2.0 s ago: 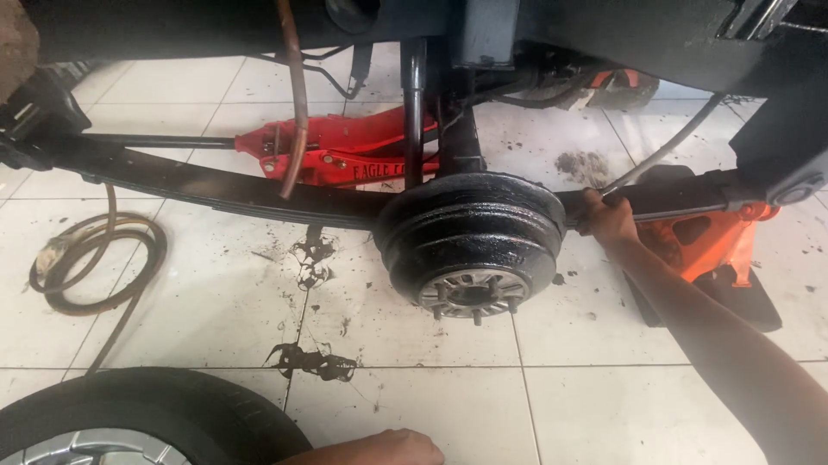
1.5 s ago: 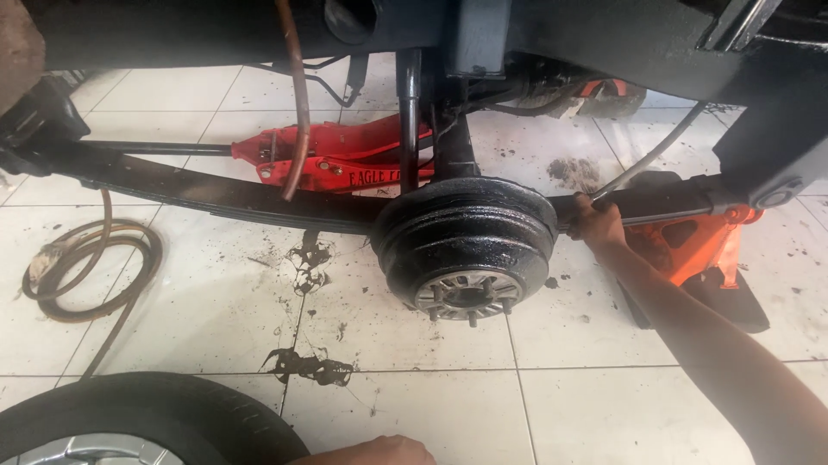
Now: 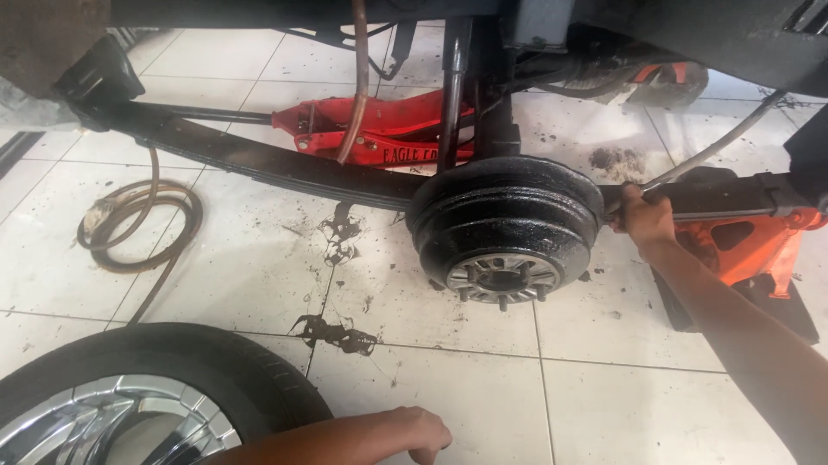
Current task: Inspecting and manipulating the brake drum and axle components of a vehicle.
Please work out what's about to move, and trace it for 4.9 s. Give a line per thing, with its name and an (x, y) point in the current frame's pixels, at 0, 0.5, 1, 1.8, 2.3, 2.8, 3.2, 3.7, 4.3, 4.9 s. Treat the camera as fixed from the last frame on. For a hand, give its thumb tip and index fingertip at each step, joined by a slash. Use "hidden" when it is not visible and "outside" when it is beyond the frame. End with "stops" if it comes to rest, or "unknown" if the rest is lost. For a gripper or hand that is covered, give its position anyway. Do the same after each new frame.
left hand: (425, 464)/(434, 451) (375, 305)/(384, 290) (373, 196)/(375, 167) (279, 177)/(268, 162) (283, 289)/(263, 294) (293, 293)/(285, 283) (280, 296)/(274, 295) (293, 331)/(284, 325) (337, 377)/(336, 372) (328, 369)/(323, 359)

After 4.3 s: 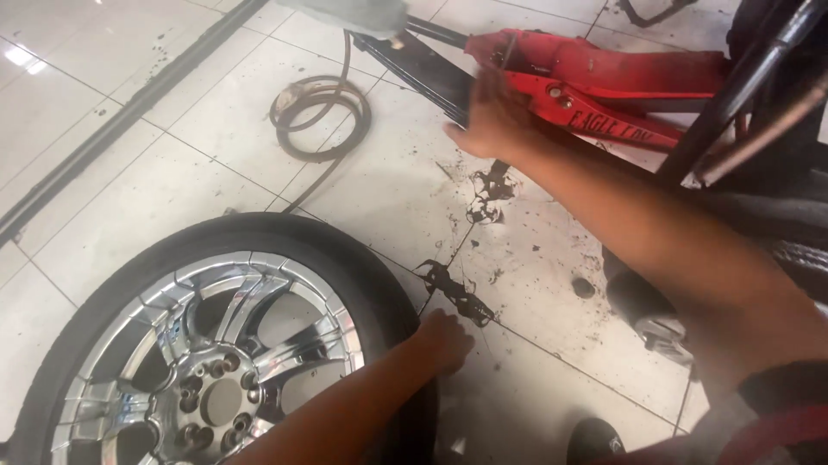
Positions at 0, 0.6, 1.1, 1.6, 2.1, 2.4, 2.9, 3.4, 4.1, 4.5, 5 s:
left hand: (457, 354)/(456, 346) (452, 345)/(448, 329) (455, 348)/(448, 332) (455, 349)/(451, 331) (457, 346)/(456, 326) stops
right hand: (446, 126)/(481, 65) (417, 127)/(433, 76) (387, 124)/(385, 84) (398, 102)/(434, 62) (395, 101)/(414, 67) (384, 125)/(378, 84) (392, 73)/(405, 52) (395, 80)/(414, 53) (377, 107)/(379, 71) (375, 100)/(384, 54) (413, 100)/(423, 61)

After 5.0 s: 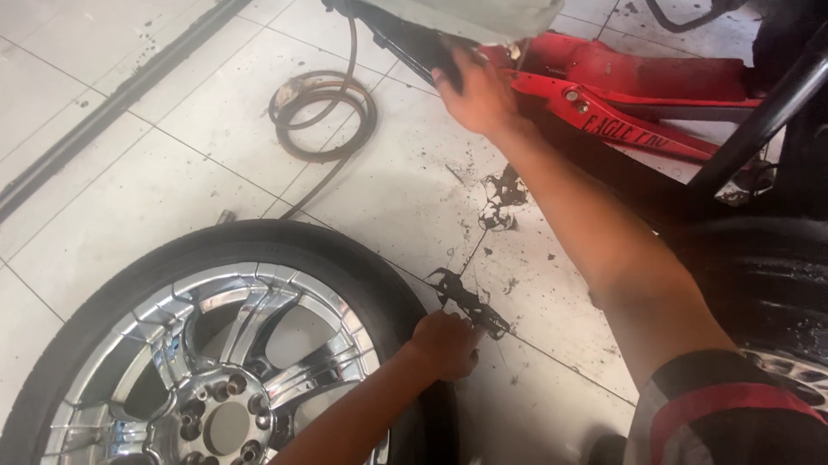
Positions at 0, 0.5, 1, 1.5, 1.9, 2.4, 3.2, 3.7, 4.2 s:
left hand: (475, 356)/(474, 332) (475, 352)/(467, 336) (472, 351)/(464, 338) (470, 351)/(460, 342) stops
right hand: (430, 95)/(441, 52) (452, 131)/(470, 71) (542, 199)/(558, 144) (562, 219)/(561, 173) (547, 215)/(550, 174) (551, 217)/(548, 173) (563, 226)/(549, 176) (563, 230)/(550, 174) (517, 181)/(532, 111)

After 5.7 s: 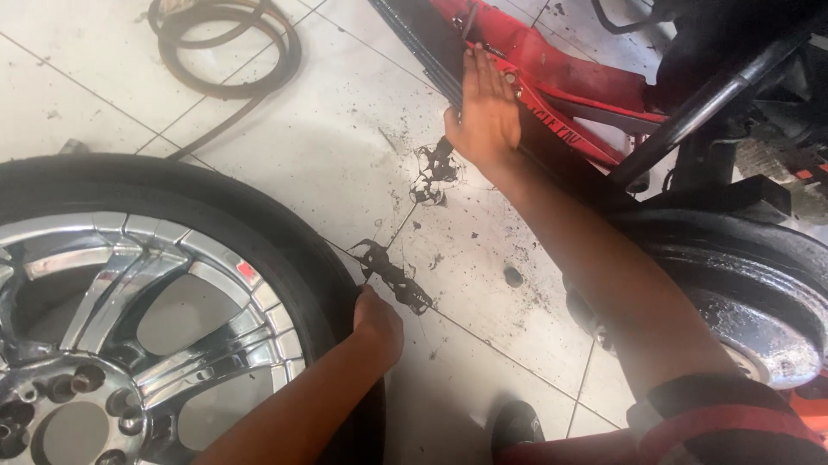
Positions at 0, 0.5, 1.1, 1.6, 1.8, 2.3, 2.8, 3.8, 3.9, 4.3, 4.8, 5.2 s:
left hand: (374, 354)/(378, 328) (367, 357)/(378, 328) (376, 356)/(376, 327) (369, 356)/(377, 329) (367, 359)/(377, 330) (376, 351)/(378, 328) (373, 355)/(376, 326) (377, 354)/(377, 326) (374, 353)/(376, 324) (375, 357)/(372, 324) (355, 353)/(349, 322) (335, 359)/(329, 342)
right hand: (452, 109)/(475, 50) (449, 111)/(473, 49) (449, 110)/(473, 49) (449, 110)/(472, 47) (451, 109)/(473, 47) (452, 108)/(473, 48) (452, 107)/(475, 46) (469, 147)/(484, 97) (491, 177)/(500, 149) (628, 218)/(639, 184) (650, 235)/(669, 229) (655, 238)/(674, 240)

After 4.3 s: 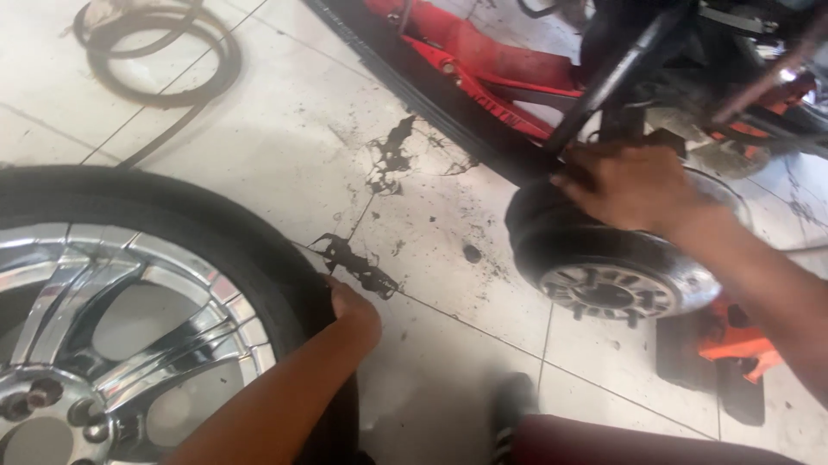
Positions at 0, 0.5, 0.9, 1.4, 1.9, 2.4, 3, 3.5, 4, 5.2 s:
left hand: (348, 342)/(344, 313) (329, 343)/(322, 315) (310, 352)/(304, 337) (433, 285)/(419, 269) (463, 255)/(457, 249) (496, 180)/(523, 191) (495, 194)/(513, 199) (492, 187)/(507, 184) (522, 183)/(533, 176) (486, 179)/(498, 176)
right hand: (559, 183)/(567, 154) (577, 196)/(594, 190) (582, 198)/(600, 200) (564, 215)/(581, 209) (577, 221)/(594, 211) (580, 205)/(593, 190) (573, 204)/(583, 190) (564, 195)/(576, 180) (554, 199)/(569, 193) (572, 198)/(589, 186)

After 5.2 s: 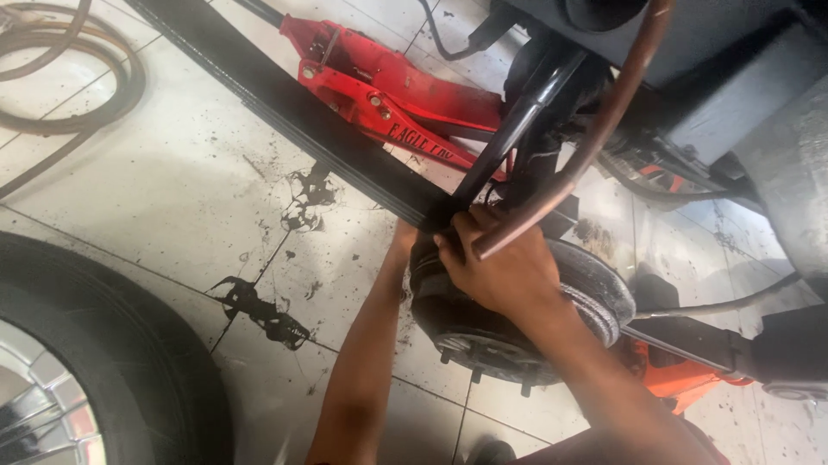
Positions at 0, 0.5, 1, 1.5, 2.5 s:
left hand: (414, 201)/(425, 198) (438, 226)/(434, 204) (439, 229)/(438, 206) (447, 232)/(439, 203) (257, 298)/(261, 288)
right hand: (441, 240)/(462, 226) (442, 242)/(464, 229) (442, 241)/(463, 226) (448, 242)/(462, 223) (487, 241)/(496, 223)

